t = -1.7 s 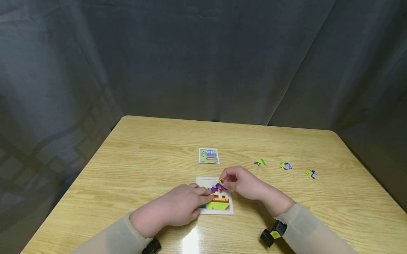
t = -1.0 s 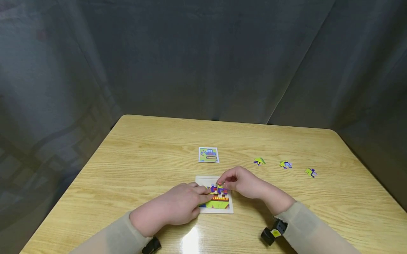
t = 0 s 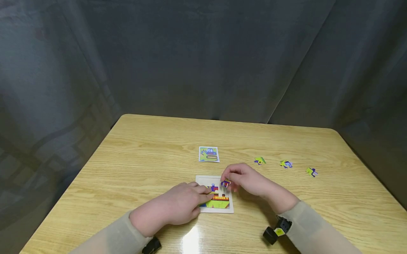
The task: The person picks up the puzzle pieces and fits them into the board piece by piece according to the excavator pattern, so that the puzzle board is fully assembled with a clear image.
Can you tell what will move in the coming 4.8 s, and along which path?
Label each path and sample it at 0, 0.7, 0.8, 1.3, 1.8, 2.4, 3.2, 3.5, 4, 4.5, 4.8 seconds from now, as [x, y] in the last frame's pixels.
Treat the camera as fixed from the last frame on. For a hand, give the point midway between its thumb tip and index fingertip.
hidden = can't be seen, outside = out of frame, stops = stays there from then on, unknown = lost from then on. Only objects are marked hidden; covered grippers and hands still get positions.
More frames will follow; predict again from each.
purple and red puzzle piece: [226, 184] [224, 180] [223, 182] [225, 179] [224, 179] [219, 189] [221, 190] stops
right hand: [226, 180] [226, 180] [226, 180] [224, 180] [226, 177] [225, 188] [227, 192] stops

